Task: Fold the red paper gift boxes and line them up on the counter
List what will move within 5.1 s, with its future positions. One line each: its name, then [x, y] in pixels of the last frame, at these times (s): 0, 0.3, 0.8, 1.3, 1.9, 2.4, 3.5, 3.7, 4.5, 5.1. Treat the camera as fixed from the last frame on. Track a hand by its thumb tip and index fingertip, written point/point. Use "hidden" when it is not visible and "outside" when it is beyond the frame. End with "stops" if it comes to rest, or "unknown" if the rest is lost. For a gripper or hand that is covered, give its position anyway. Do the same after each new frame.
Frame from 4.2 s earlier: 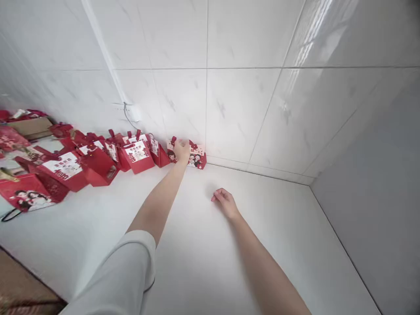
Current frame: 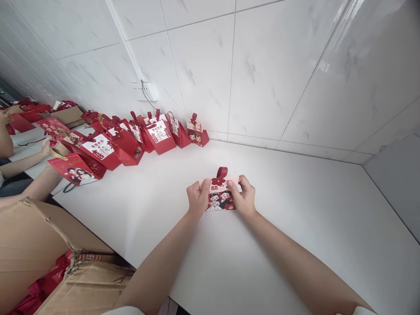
red gift box with cartoon couple and pink flap: [221, 194] [220, 193] [221, 196] [222, 195] [219, 193] [221, 180] [211, 197] [217, 186] [224, 174] [217, 175]
left hand: [208, 180]/[204, 195] [210, 179]/[216, 181] [211, 181]/[216, 186] [215, 181]/[216, 185] [211, 180]/[209, 189] [210, 174]/[212, 173] [198, 169]/[201, 174] [200, 171]/[200, 167] [209, 174]/[215, 177] [217, 187]/[207, 167]
right hand: [230, 182]/[233, 188] [229, 184]/[234, 175] [225, 181]/[225, 177] [224, 180]/[223, 172] [225, 177]/[225, 179] [232, 177]/[226, 176] [220, 190]/[216, 187] [230, 179]/[228, 180] [241, 172]/[229, 173] [227, 184]/[226, 173]

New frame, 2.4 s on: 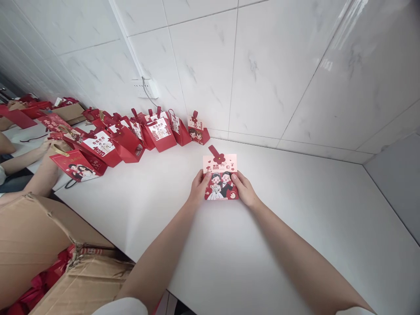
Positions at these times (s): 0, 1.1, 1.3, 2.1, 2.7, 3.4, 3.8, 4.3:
red gift box with cartoon couple and pink flap: [220, 178] [211, 195] [217, 184] [224, 172] [217, 173] stops
left hand: [210, 172]/[212, 171] [198, 167]/[201, 172] [200, 169]/[200, 165] [209, 172]/[215, 175] [216, 185]/[207, 165] [214, 183]/[210, 166] [214, 182]/[217, 171] [215, 180]/[218, 172]
right hand: [232, 176]/[226, 174] [220, 187]/[216, 185] [230, 177]/[228, 179] [241, 170]/[229, 171] [226, 182]/[226, 171] [228, 181]/[227, 173] [227, 181]/[223, 177] [227, 179]/[225, 176]

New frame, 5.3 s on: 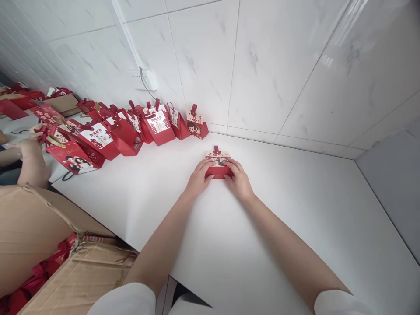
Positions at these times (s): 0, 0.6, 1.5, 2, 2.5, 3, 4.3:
red gift box with cartoon couple and pink flap: [218, 165] [219, 162] [217, 165] [219, 165] [218, 155] [212, 176] [208, 168]
left hand: [212, 175]/[216, 163] [210, 174]/[207, 176] [213, 177]/[202, 182] [214, 178]/[205, 184] [206, 173]/[205, 176] unknown
right hand: [230, 176]/[223, 163] [228, 172]/[232, 172] [224, 175]/[231, 175] [224, 177]/[230, 177] [231, 175]/[229, 172] [236, 174]/[229, 171] [223, 178]/[223, 182]

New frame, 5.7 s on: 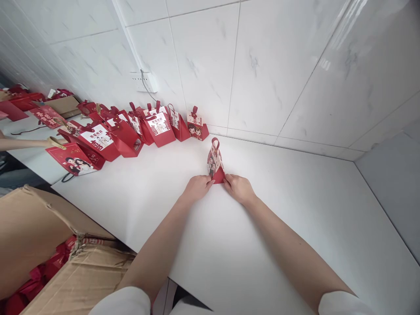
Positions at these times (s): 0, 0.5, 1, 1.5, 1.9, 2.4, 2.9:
left hand: [214, 180]/[211, 187] [197, 170]/[197, 177] [209, 173]/[208, 172] [207, 176]/[206, 176] [203, 170]/[204, 170] stops
right hand: [226, 181]/[227, 185] [226, 179]/[229, 184] [234, 170]/[231, 170] [232, 173]/[231, 173] [229, 175]/[229, 175] stops

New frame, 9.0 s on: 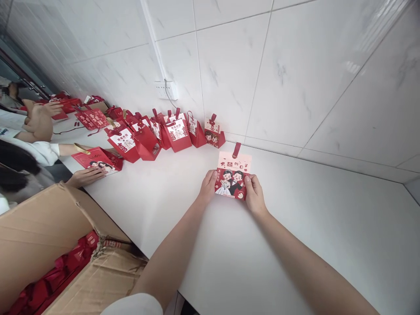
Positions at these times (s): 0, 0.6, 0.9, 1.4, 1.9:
red gift box with cartoon couple and pink flap: [232, 177] [221, 186] [216, 190] [197, 213] [177, 221]
left hand: [217, 172]/[222, 175] [216, 174]/[215, 164] [212, 178]/[215, 177] [188, 191]/[193, 190] [165, 187]/[171, 191]
right hand: [247, 178]/[245, 181] [249, 180]/[242, 190] [253, 178]/[247, 187] [251, 180]/[246, 189] [250, 183]/[246, 192]

